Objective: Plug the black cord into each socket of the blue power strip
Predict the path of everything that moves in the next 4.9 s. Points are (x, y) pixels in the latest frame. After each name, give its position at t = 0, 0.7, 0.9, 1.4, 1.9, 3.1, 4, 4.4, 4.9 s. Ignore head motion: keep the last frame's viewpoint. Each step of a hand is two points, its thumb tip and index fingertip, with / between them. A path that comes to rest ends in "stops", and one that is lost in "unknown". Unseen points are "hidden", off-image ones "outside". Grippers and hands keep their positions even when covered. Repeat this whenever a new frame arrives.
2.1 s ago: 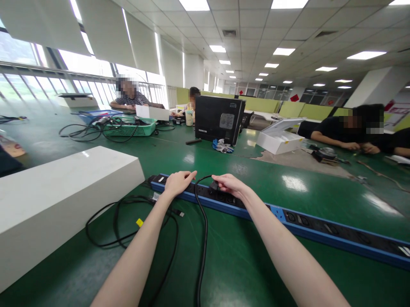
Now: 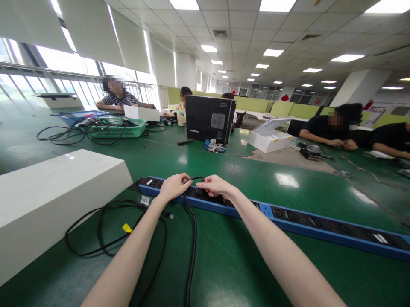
black power cord with plug: (195, 223) (194, 222) (194, 223) (210, 218) (221, 222) (340, 274) (317, 255) (279, 250) (272, 250)
left hand: (192, 182)/(191, 182) (193, 176)/(191, 183) (193, 175)/(191, 183) (193, 175)/(192, 183) (211, 178)/(210, 180) (276, 205)/(284, 207) outside (232, 207)/(225, 218) (219, 188)/(216, 192)
right hand: (195, 185)/(207, 189) (200, 181)/(206, 188) (199, 181)/(205, 188) (214, 169)/(218, 178) (239, 181)/(240, 189) (323, 250)/(309, 239) (269, 187)/(263, 186) (240, 195)/(241, 195) (236, 197)/(237, 197)

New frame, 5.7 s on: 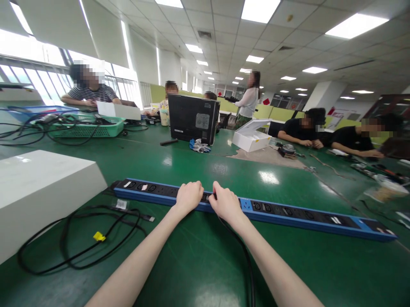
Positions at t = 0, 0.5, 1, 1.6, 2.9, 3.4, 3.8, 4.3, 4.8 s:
black power cord with plug: (243, 246) (245, 250) (241, 244) (242, 239) (277, 252) (275, 251) (274, 255) stops
left hand: (202, 186)/(200, 190) (203, 186)/(200, 190) (201, 186)/(199, 190) (202, 186)/(200, 190) (205, 186)/(202, 191) (209, 187)/(207, 190) (236, 212)/(237, 195) stops
right hand: (214, 196)/(215, 193) (215, 196)/(215, 192) (214, 196)/(215, 194) (215, 193)/(217, 192) (256, 199)/(257, 199) (253, 198)/(254, 199) (250, 200)/(251, 200) stops

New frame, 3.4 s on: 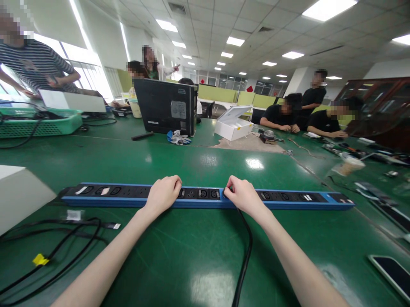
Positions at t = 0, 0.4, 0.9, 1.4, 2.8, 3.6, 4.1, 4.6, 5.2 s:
black power cord with plug: (250, 239) (249, 243) (248, 241) (249, 243) (249, 238) (290, 238) (289, 243) stops
left hand: (182, 182)/(181, 185) (212, 205)/(212, 187) (211, 205)/(211, 187) (211, 205)/(210, 187) (212, 204)/(212, 186) stops
right hand: (229, 188)/(230, 189) (226, 190)/(227, 190) (225, 189)/(226, 189) (225, 190)/(226, 189) (230, 184)/(231, 186) (275, 186)/(274, 186) (266, 189)/(267, 188) (265, 188)/(267, 188) (260, 190)/(262, 189)

